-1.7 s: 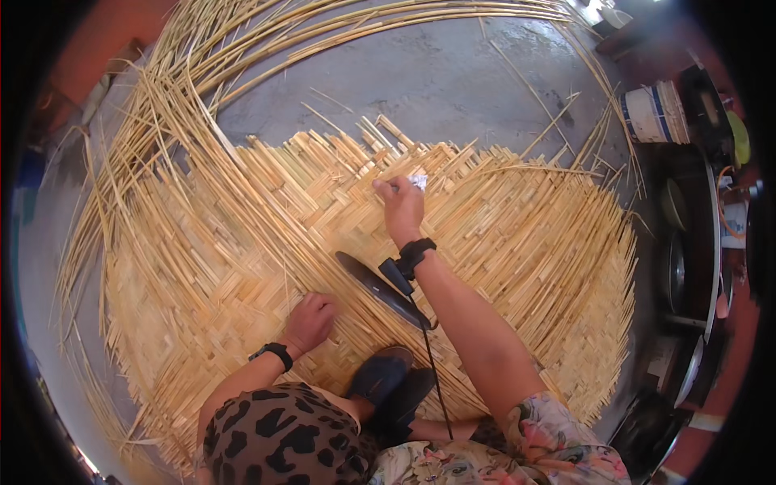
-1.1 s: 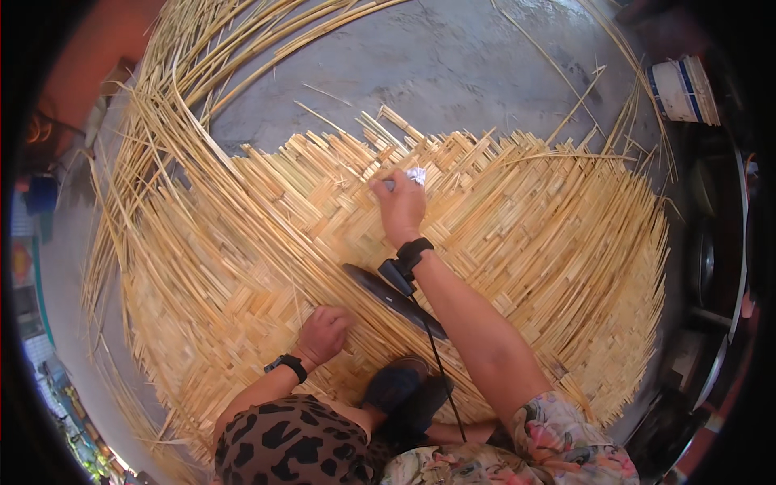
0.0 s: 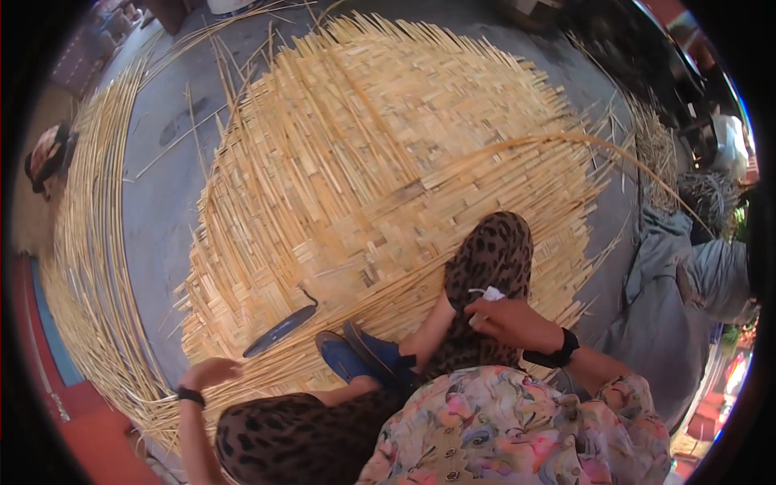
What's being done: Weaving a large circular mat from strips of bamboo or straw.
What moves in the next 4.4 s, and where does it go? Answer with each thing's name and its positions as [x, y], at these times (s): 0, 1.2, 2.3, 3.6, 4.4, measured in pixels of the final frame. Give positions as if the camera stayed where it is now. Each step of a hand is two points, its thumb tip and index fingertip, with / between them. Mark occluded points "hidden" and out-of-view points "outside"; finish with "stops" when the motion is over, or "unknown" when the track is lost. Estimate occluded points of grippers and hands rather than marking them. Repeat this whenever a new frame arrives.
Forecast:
long wide bamboo strip: [533, 141] [424, 143] [330, 115] [343, 92] [329, 101]
left hand: [238, 379]/[237, 366] [390, 197]/[383, 194] [391, 191]/[397, 194] [397, 163]/[397, 183] [403, 162]/[406, 178]
right hand: [477, 328]/[472, 312] [359, 69]/[341, 44] [355, 150]/[356, 141] [413, 176]/[419, 179] [398, 175]/[404, 165]

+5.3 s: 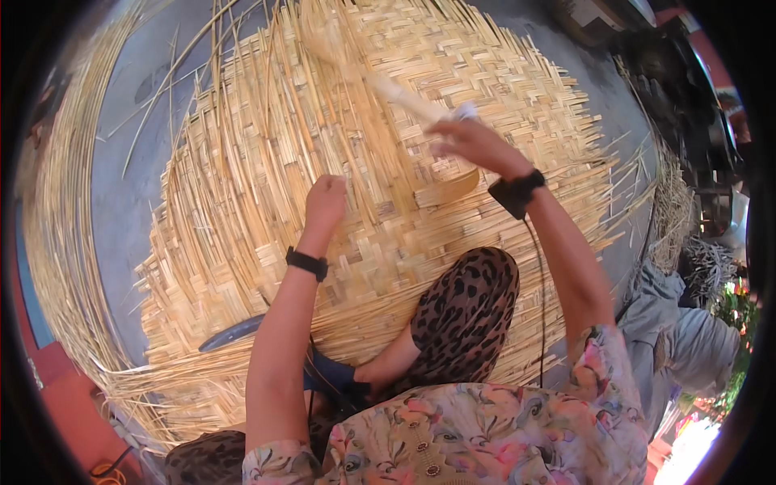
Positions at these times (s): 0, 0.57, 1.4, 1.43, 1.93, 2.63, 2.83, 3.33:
long wide bamboo strip: [406, 99] [385, 161] [341, 145] [345, 140] [602, 247] [547, 170] [537, 176] [537, 176]
left hand: [342, 176]/[343, 184] [380, 162]/[406, 131] [475, 247]/[452, 217] [473, 254]/[458, 229] [352, 144]/[370, 129] [342, 142]/[300, 99] [370, 248]/[331, 216] [359, 260]/[341, 233]
right hand: [432, 146]/[432, 124] [448, 241]/[450, 220] [487, 227]/[474, 192] [486, 209]/[477, 180] [604, 291]/[608, 287] [445, 192]/[447, 182] [436, 194]/[439, 186] [421, 228]/[416, 202]

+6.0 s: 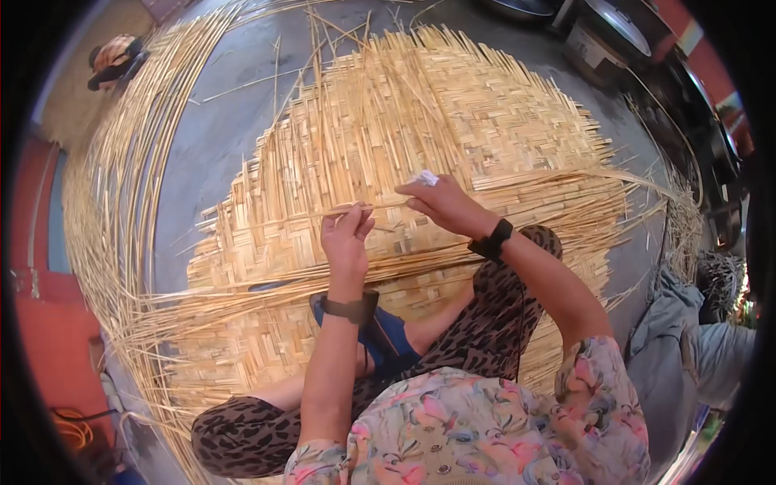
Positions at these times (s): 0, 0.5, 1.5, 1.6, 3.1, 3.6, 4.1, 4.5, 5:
flat bamboo strip: [364, 209] [363, 206] [336, 226] [343, 218] [416, 212] [454, 102] [415, 93] [407, 93] [397, 108]
left hand: [352, 208]/[345, 204] [309, 217]/[306, 216] [323, 219]/[326, 230] [323, 221]/[328, 234] [396, 213]/[394, 207] [419, 115]/[420, 100] [410, 155]/[404, 154] [410, 145]/[406, 141] [400, 154]/[399, 154]
right hand: [426, 195]/[414, 188] [388, 204]/[391, 201] [407, 211]/[401, 200] [402, 212]/[395, 201] [441, 222]/[441, 208] [498, 237]/[494, 230] [461, 157]/[464, 153] [460, 157]/[463, 155] [450, 150]/[448, 158]

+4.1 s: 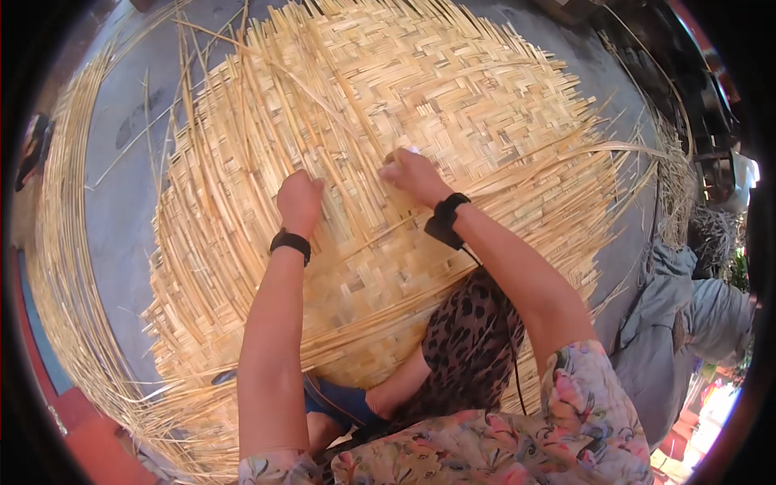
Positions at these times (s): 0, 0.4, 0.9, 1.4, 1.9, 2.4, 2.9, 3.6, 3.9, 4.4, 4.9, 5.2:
flat bamboo strip: [303, 95] [288, 104] [286, 120] [289, 154] [304, 163] [309, 166] [317, 256] [243, 292] [269, 272] [298, 258] [297, 264] [296, 266]
left hand: [317, 184]/[310, 183] [309, 182]/[303, 177] [305, 184]/[305, 184] [335, 201]/[336, 190] [351, 203]/[345, 195] [331, 175]/[348, 177] [292, 261]/[289, 257] [218, 285]/[226, 275] [242, 271]/[256, 259] [251, 270]/[261, 257] [263, 269]/[274, 257] [265, 273]/[276, 260]
right hand: [385, 172]/[389, 162] [384, 173]/[387, 166] [367, 167]/[367, 176] [363, 176]/[371, 187] [374, 170]/[367, 179] [368, 188]/[365, 189] [419, 208]/[426, 204] [428, 194]/[435, 192] [479, 170]/[483, 172] [416, 203]/[424, 193] [360, 192]/[360, 178] [353, 199]/[359, 187]

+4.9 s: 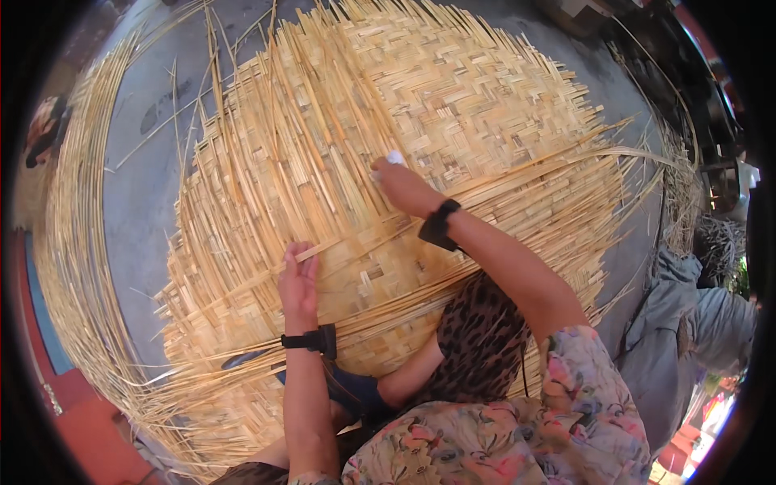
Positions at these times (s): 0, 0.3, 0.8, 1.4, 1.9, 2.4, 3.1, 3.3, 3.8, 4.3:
flat bamboo strip: [321, 247] [320, 248] [319, 253] [283, 263] [293, 251] stops
left hand: [286, 254]/[296, 244] [287, 257]/[298, 247] [292, 259]/[301, 249] [250, 277]/[260, 266] [301, 232]/[299, 233] [294, 266]/[292, 268] [274, 209]/[297, 222] [272, 216]/[292, 223] [288, 248]/[283, 244] [122, 413]/[115, 392]
right hand: [383, 186]/[384, 174] [376, 192]/[382, 182] [379, 198]/[389, 196] [354, 198]/[370, 192] [353, 212]/[357, 212] [350, 208]/[355, 210] [347, 201]/[342, 202] [345, 203]/[342, 204] [342, 215]/[334, 199] [349, 249]/[332, 241]

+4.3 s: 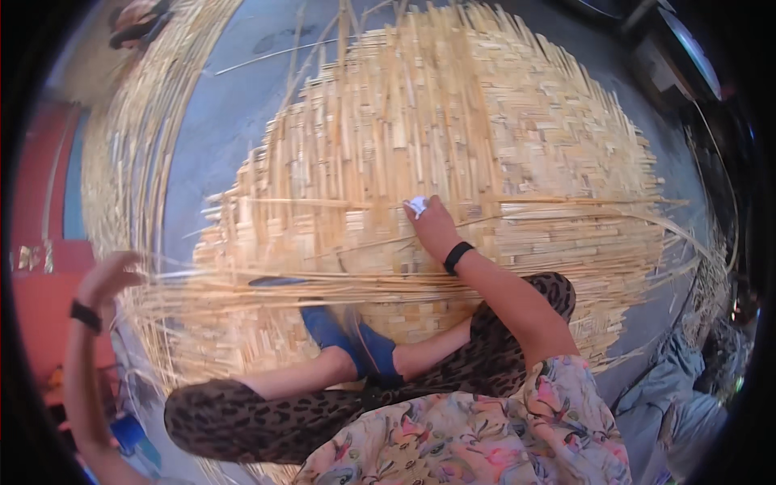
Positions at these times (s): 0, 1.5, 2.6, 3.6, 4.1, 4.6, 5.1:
flat bamboo strip: [339, 204] [339, 204] [257, 230] hidden hidden hidden hidden
curved narrow bamboo strip: hidden hidden hidden [269, 276] [271, 115] [284, 116] [284, 113]
left hand: [120, 296]/[123, 274] [303, 176]/[326, 179] [249, 215]/[253, 210] [284, 202]/[289, 202] [276, 203]/[289, 202] [254, 189]/[290, 197] [257, 192]/[282, 194]
right hand: [404, 222]/[391, 211] [363, 222]/[365, 220] [312, 213]/[302, 205] [304, 228]/[302, 225] [293, 207]/[297, 197] [303, 191]/[311, 185] [302, 193]/[311, 190]

